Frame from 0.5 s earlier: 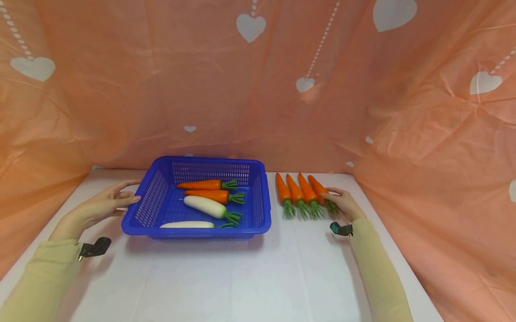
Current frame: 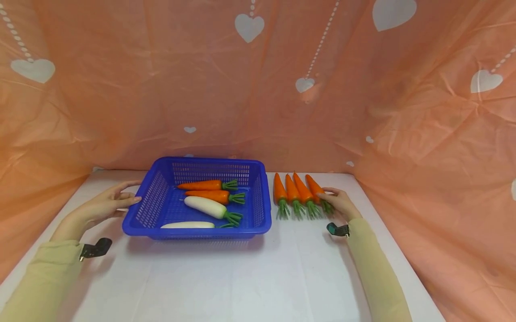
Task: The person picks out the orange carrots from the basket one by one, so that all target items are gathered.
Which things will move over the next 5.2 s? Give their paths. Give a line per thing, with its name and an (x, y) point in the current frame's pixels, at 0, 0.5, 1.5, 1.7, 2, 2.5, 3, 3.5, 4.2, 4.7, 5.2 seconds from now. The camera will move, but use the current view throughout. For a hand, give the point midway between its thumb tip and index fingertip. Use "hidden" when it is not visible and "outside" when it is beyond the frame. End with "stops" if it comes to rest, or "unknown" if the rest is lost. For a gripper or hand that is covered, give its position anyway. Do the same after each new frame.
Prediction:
orange carrot with green top: (214, 196) (214, 196) (214, 196) (214, 196) (214, 196) (214, 196) (214, 196) (210, 197) (208, 197) (209, 176) (265, 160)

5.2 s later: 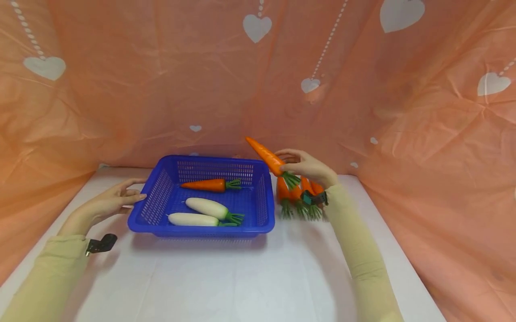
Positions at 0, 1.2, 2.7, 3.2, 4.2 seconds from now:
orange carrot with green top: (270, 159) (331, 193) stops
right hand: (274, 161) (333, 195) (289, 148) (235, 162) (209, 185)

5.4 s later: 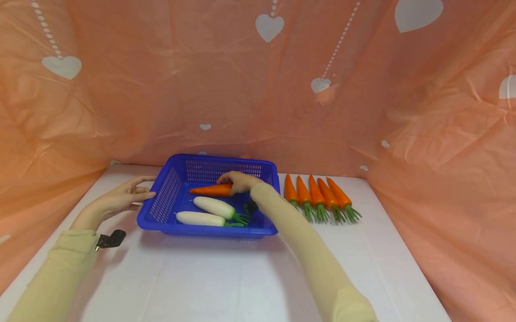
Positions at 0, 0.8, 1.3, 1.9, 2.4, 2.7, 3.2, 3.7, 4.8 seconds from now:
orange carrot with green top: (218, 190) (236, 159) (306, 161) (355, 179) (357, 193) stops
right hand: (219, 191) (238, 160) (308, 161) (358, 180) (360, 194) unknown

